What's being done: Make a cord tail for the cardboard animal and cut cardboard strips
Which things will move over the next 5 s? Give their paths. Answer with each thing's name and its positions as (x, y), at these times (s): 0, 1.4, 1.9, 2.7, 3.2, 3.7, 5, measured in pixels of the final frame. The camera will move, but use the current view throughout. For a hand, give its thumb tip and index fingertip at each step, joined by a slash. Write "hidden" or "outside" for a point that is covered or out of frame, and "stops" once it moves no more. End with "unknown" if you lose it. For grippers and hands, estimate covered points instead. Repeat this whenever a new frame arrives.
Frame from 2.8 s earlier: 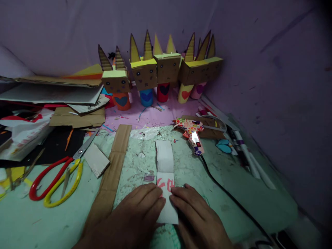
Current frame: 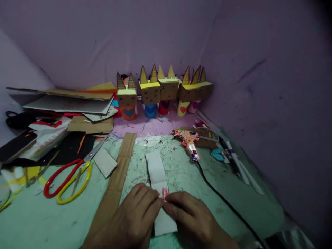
white cardboard strip with red print: (161, 191) (159, 183) (158, 180) (156, 176) (156, 182) (154, 199) (152, 205)
left hand: (149, 209)/(163, 207) (152, 198)/(153, 204) unknown

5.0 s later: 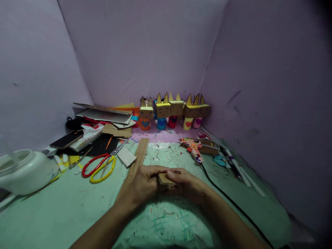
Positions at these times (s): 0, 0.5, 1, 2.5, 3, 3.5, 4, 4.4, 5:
white cardboard strip with red print: (165, 179) (168, 169) (167, 167) (166, 173) (176, 188) (177, 182) (160, 165) (164, 165) (167, 162)
left hand: (160, 177)/(173, 172) (169, 171)/(169, 166) (166, 174)/(162, 175) (161, 180)/(161, 180) (172, 197)/(172, 201) (174, 188)/(169, 192) (157, 163)/(155, 167) (157, 161)/(163, 165) (158, 173)/(157, 149)
right hand: (168, 173)/(162, 177) (167, 173)/(162, 165) (167, 167)/(163, 164) (172, 165)/(167, 164) (181, 156)/(179, 180) (181, 153)/(179, 173) (162, 182)/(162, 152) (162, 176)/(168, 149) (171, 161)/(173, 156)

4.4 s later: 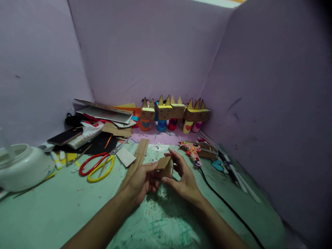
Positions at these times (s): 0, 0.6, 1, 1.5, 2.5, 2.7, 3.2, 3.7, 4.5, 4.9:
white cardboard strip with red print: (165, 167) (167, 164) (160, 169) (165, 166) (167, 182) (169, 182) (168, 182) (169, 181) (171, 180) (166, 187)
left hand: (157, 163)/(164, 167) (159, 175)/(158, 150) (157, 160)/(157, 153) (155, 159)/(158, 152) (163, 171)/(169, 170) (165, 173)/(169, 168) (163, 176)/(164, 165) (158, 169)/(159, 161) (161, 172)/(166, 171) unknown
right hand: (162, 178)/(169, 151) (172, 164)/(173, 158) (170, 167)/(169, 165) (168, 178)/(165, 171) (169, 184)/(169, 172) (169, 183)/(169, 173) (168, 184)/(168, 173) (172, 180)/(173, 170) (177, 180)/(177, 170) (171, 189)/(168, 178)

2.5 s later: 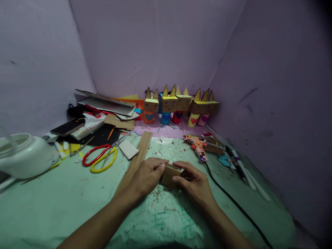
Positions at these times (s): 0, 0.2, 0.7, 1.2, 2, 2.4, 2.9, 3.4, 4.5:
white cardboard strip with red print: (171, 176) (172, 176) (171, 175) (172, 175) (175, 174) (170, 180) (170, 181) (171, 183) (168, 175)
left hand: (166, 165)/(172, 163) (169, 167)/(173, 161) (166, 170)/(167, 158) (161, 162)/(162, 154) (165, 165)/(170, 164) unknown
right hand: (172, 178)/(173, 165) (173, 177)/(173, 166) (172, 178)/(172, 167) (176, 173)/(177, 164) (181, 174)/(181, 164) (175, 183)/(172, 172) (173, 180)/(171, 171) (172, 182)/(170, 170) (170, 171)/(165, 164)

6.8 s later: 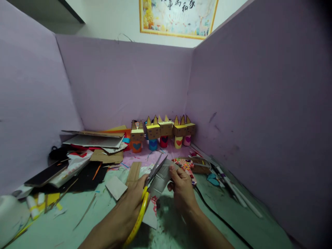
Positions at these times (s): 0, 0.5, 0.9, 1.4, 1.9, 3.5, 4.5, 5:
white cardboard strip with red print: (157, 188) (158, 190) (159, 189) (159, 191) (162, 205) (167, 212) hidden (153, 178)
long brown cardboard strip: (132, 180) (132, 180) (132, 180) (132, 180) (132, 180) (127, 205) (115, 199) (136, 172)
red and yellow scissors: (147, 190) (151, 194) (153, 195) (153, 195) (104, 178) (85, 193) stops
left hand: (150, 195)/(150, 174) (150, 200)/(152, 179) (147, 200)/(153, 185) (149, 203)/(155, 193) (109, 183)/(105, 181) (140, 184)/(129, 171) (138, 179)/(139, 180) (152, 187)/(155, 189)
right hand: (170, 165)/(166, 173) (167, 170)/(164, 181) (167, 171)/(165, 182) (166, 169)/(168, 183) (161, 172)/(162, 182) (166, 224)/(171, 211) unknown

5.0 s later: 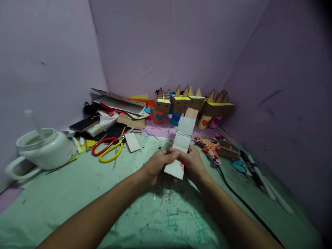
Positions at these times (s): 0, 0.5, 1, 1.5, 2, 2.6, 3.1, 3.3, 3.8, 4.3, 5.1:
white cardboard strip with red print: (180, 147) (186, 148) (186, 147) (187, 156) (187, 156) (186, 157) (187, 156) (188, 156) (186, 156) (193, 164) (203, 184)
long brown cardboard strip: (185, 131) (184, 139) (184, 137) (189, 137) (188, 136) (187, 137) (189, 138) (190, 140) (187, 137) (194, 147) (185, 160)
left hand: (181, 153)/(181, 157) (182, 161)/(182, 177) (191, 173)/(185, 178) (183, 158)/(189, 177) (198, 176)/(189, 182) (193, 179)/(190, 183) (196, 175)/(191, 180) (188, 161)/(191, 173) (195, 173)/(189, 176) (205, 185)/(194, 187) (109, 147)/(110, 139)
right hand: (171, 150)/(172, 149) (176, 147)/(176, 149) (180, 143)/(177, 145) (184, 141)/(182, 142) (182, 142)/(180, 144) (182, 140)/(181, 144) (183, 141)/(182, 144) (184, 140)/(184, 143) (189, 135)/(178, 138) (198, 132)/(188, 133) (182, 153)/(178, 159)

